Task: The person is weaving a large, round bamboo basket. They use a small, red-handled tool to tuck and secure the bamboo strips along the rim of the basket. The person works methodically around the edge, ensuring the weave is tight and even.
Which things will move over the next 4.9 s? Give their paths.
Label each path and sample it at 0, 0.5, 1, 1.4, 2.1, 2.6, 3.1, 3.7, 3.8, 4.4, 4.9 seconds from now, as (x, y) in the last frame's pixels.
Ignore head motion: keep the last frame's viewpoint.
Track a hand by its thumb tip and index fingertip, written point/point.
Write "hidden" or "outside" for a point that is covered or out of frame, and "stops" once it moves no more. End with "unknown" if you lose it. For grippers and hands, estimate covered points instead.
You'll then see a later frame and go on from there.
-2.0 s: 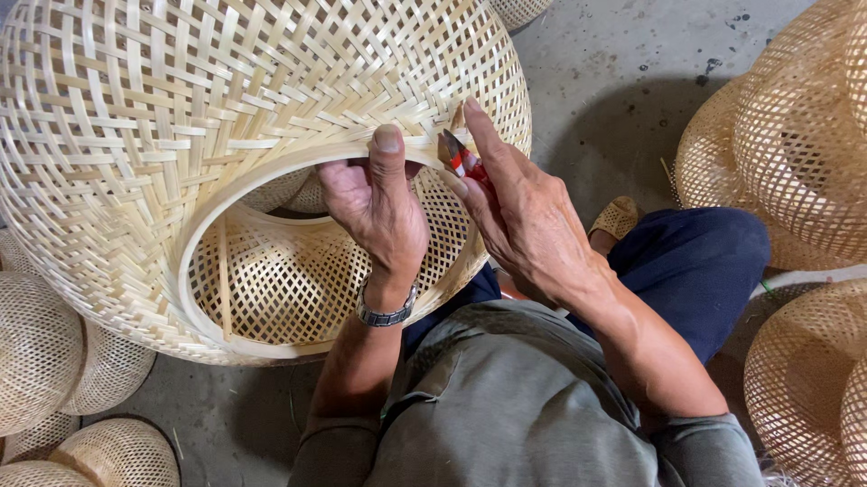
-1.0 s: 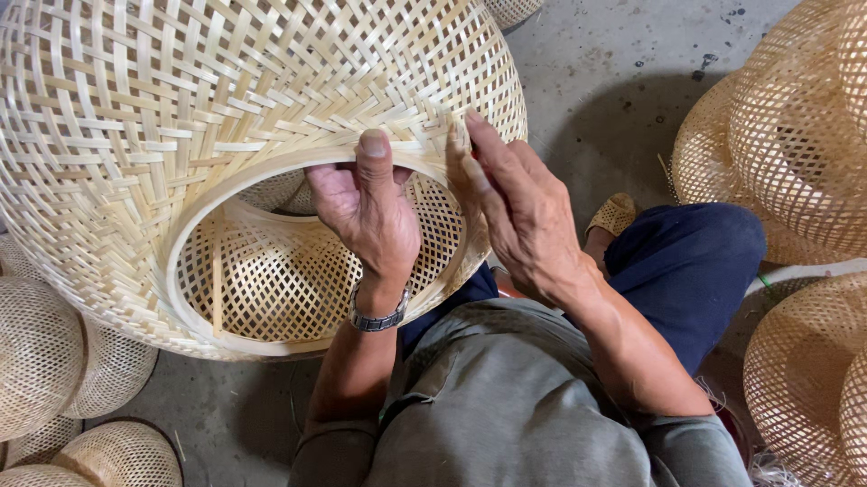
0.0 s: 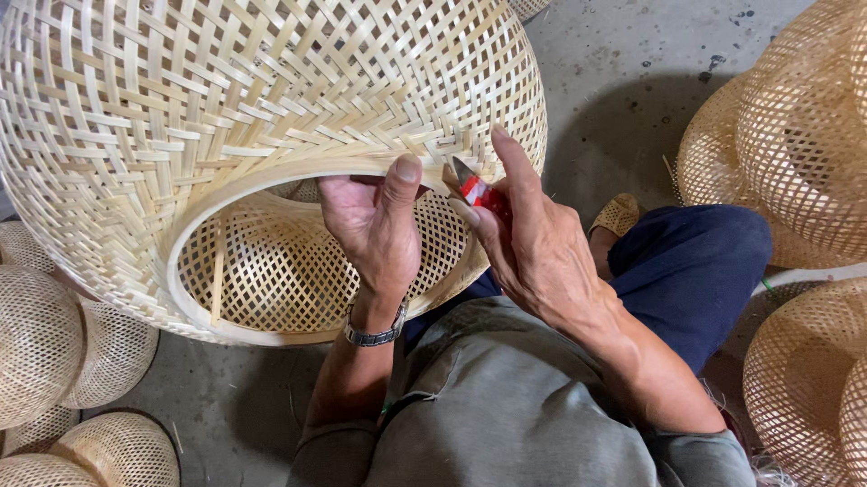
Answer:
large round woven bamboo basket: (271, 139) (272, 144) (270, 139) (266, 138) (268, 144) (262, 135) (261, 139) (282, 139) (282, 141) (267, 153) (270, 161)
red-handled knife tool: (474, 189) (470, 179) (494, 186) (472, 191) (468, 185) (436, 158) (436, 153) (467, 207) (467, 211) (491, 245) (492, 215)
left hand: (406, 170)/(360, 131) (417, 174)/(377, 132) (417, 168)/(379, 134) (408, 171)/(369, 136) (409, 174)/(365, 136) (351, 149)/(332, 119) (349, 156)/(327, 125) (341, 170)/(326, 130) (357, 172)/(322, 124) (390, 189)/(358, 137) (388, 206)/(354, 152)
right hand: (468, 214)/(508, 131) (469, 211)/(480, 129) (465, 207)/(452, 154) (468, 208)/(490, 139) (463, 206)/(501, 124) (434, 177)/(461, 99) (448, 173)/(459, 104) (468, 224)/(479, 159) (467, 228)/(478, 164) (463, 248)/(470, 187) (484, 237)/(502, 200)

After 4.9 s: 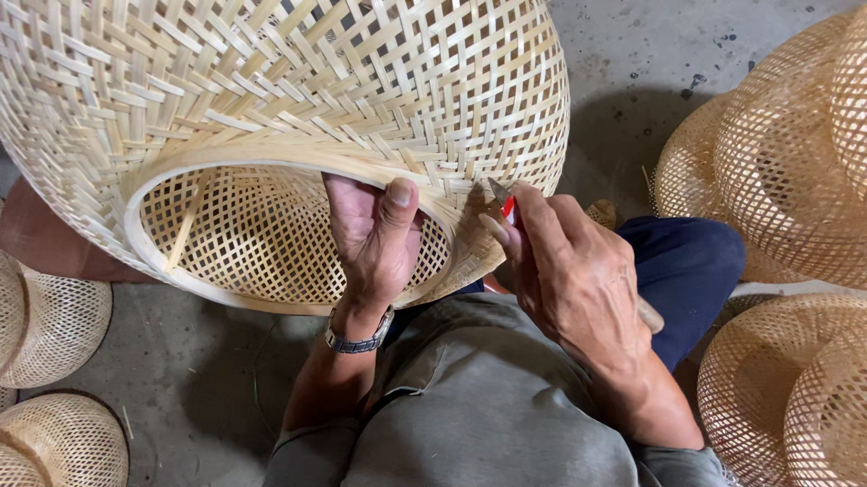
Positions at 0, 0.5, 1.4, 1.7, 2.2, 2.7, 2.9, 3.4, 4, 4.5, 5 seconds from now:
large round woven bamboo basket: (282, 130) (286, 133) (284, 134) (280, 131) (282, 129) (280, 130) (281, 129) (288, 131) (293, 139) (295, 152) (299, 161)
red-handled knife tool: (507, 206) (509, 207) (514, 199) (513, 206) (504, 197) (503, 196) (501, 193) (590, 203) (566, 231) (559, 229) (556, 225)
left hand: (402, 189)/(368, 130) (411, 195)/(377, 138) (422, 196)/(395, 152) (424, 193)/(400, 150) (437, 200)/(414, 151) (440, 203)/(418, 150) (438, 193)/(414, 140) (401, 176)/(344, 113) (427, 152)/(412, 111) (395, 140)/(403, 79) (435, 158)/(379, 77)
right hand: (497, 227)/(518, 191) (505, 233)/(524, 187) (512, 221)/(529, 186) (510, 227)/(528, 198) (503, 225)/(525, 209) (513, 219)/(533, 199) (509, 213)/(531, 196) (581, 204)/(579, 178) (521, 229)/(553, 175) (515, 226)/(541, 170) (541, 212)/(545, 174)

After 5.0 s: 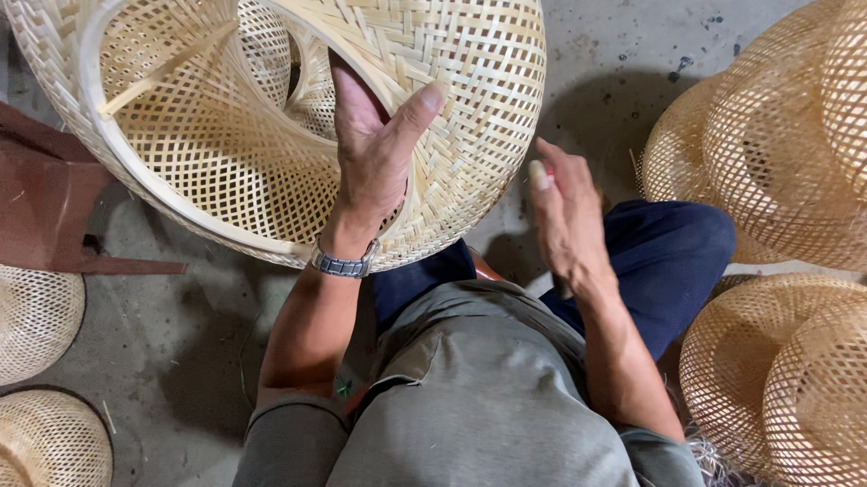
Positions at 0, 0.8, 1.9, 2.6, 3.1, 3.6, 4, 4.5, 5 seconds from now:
red-handled knife tool: (550, 183) (499, 168) (497, 164) (498, 164) (500, 166) (500, 167) (500, 165) (504, 172) (504, 171)
left hand: (433, 99)/(374, 14) (450, 120)/(428, 75) (447, 123)/(435, 92) (451, 131)/(443, 106) (453, 133)/(443, 110) (456, 133)/(445, 108) (450, 136)/(441, 119) stops
right hand: (536, 169)/(539, 133) (496, 187)/(506, 156) (497, 188)/(509, 162) (495, 187)/(511, 162) (496, 188)/(511, 163) stops

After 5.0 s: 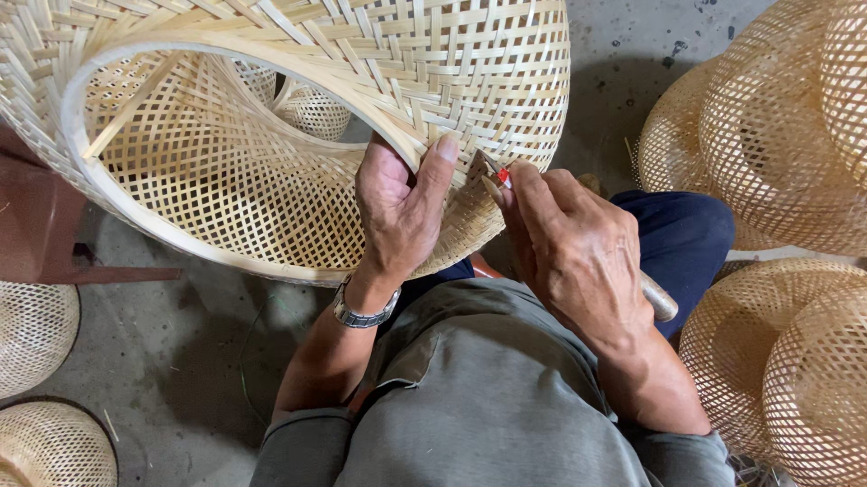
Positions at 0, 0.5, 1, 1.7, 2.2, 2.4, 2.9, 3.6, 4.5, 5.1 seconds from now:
red-handled knife tool: (504, 176) (503, 177) (500, 180) (503, 177) (502, 184) (502, 185) (494, 197) (488, 187) (508, 183) (512, 176)
left hand: (445, 145)/(441, 126) (449, 148)/(441, 135) (435, 147)/(428, 126) (438, 144)/(430, 122) (424, 141)/(436, 150) (440, 143)/(440, 128) (426, 150)/(440, 136) (404, 165)/(419, 172) (451, 154)/(441, 132) (453, 154)/(444, 138)
right hand: (501, 198)/(516, 171) (501, 197)/(515, 181) (500, 204)/(514, 175) (503, 200)/(517, 167) (500, 205)/(513, 175) (501, 206)/(514, 180) (493, 219)/(504, 197) (491, 211)/(510, 207) (505, 208)/(522, 184) (515, 199)/(528, 192)

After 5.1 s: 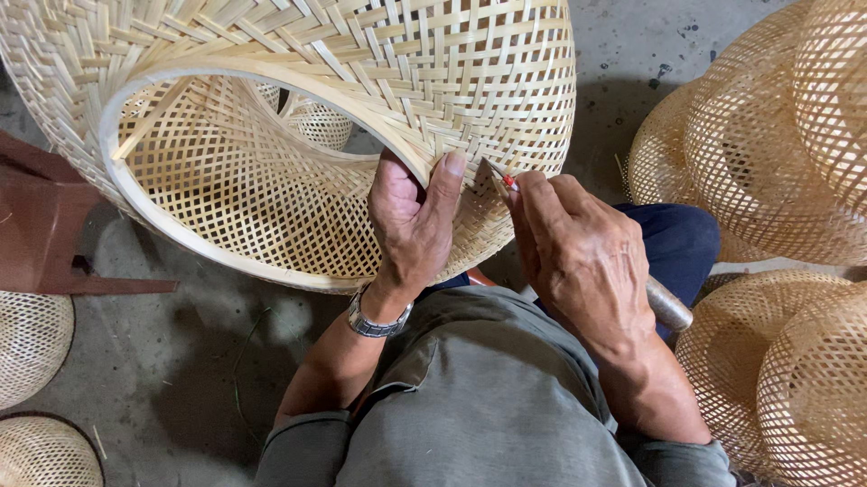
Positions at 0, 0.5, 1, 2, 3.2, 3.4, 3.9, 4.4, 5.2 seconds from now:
large round woven bamboo basket: (293, 123) (286, 123) (285, 119) (283, 119) (289, 119) (285, 123) (302, 111) (312, 117) (310, 118)
red-handled knife tool: (509, 181) (503, 184) (504, 188) (505, 170) (510, 172) (510, 176) (528, 185) stops
left hand: (454, 162)/(445, 147) (442, 163)/(425, 131) (438, 147)/(431, 150) (458, 151)/(448, 143) (456, 151)/(448, 139) (453, 157)/(434, 133) (463, 145)/(447, 111) (488, 163)/(470, 131) (488, 174)/(477, 143)
right hand: (513, 203)/(525, 196) (507, 207)/(519, 191) (503, 206)/(514, 184) (504, 193)/(520, 177) (510, 194)/(527, 173) (509, 196)/(526, 176) (523, 203)/(536, 182) (531, 214)/(544, 192) (533, 206)/(549, 185)

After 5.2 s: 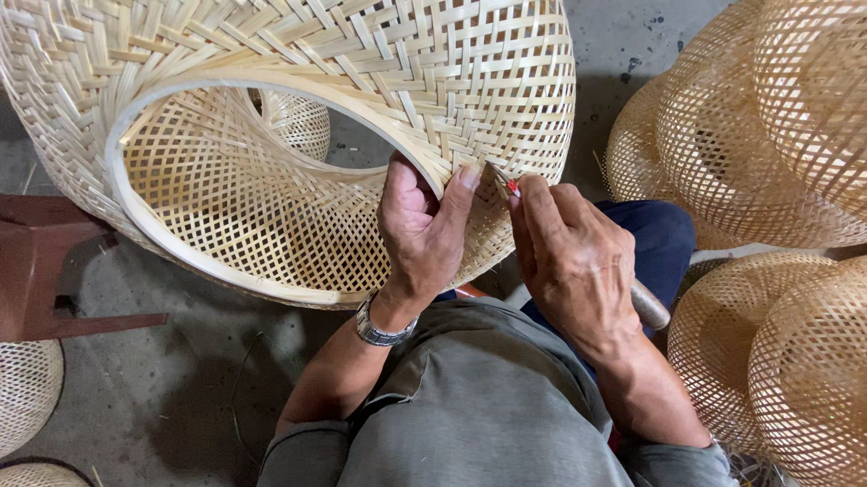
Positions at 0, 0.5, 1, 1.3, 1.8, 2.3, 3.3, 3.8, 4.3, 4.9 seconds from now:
large round woven bamboo basket: (290, 131) (294, 133) (291, 131) (297, 130) (306, 126) (305, 131) (315, 126) (297, 106) (292, 122) (299, 121)
red-handled knife tool: (512, 187) (513, 187) (511, 184) (508, 191) (517, 190) (515, 190) (518, 216) (497, 186) (498, 185) (507, 184)
left hand: (468, 175)/(454, 146) (472, 182)/(461, 158) (471, 179)/(457, 154) (447, 171)/(437, 156) (456, 168)/(443, 145) (461, 174)/(451, 151) (448, 153)/(426, 125) (428, 140)/(408, 117) (448, 152)/(426, 123) (459, 156)/(438, 130)
right hand: (512, 203)/(526, 181) (516, 209)/(527, 182) (512, 200)/(525, 179) (509, 208)/(520, 191) (519, 208)/(532, 186) (518, 210)/(535, 199) (515, 225)/(521, 205) (504, 206)/(503, 189) (501, 205)/(515, 175) (507, 201)/(519, 185)

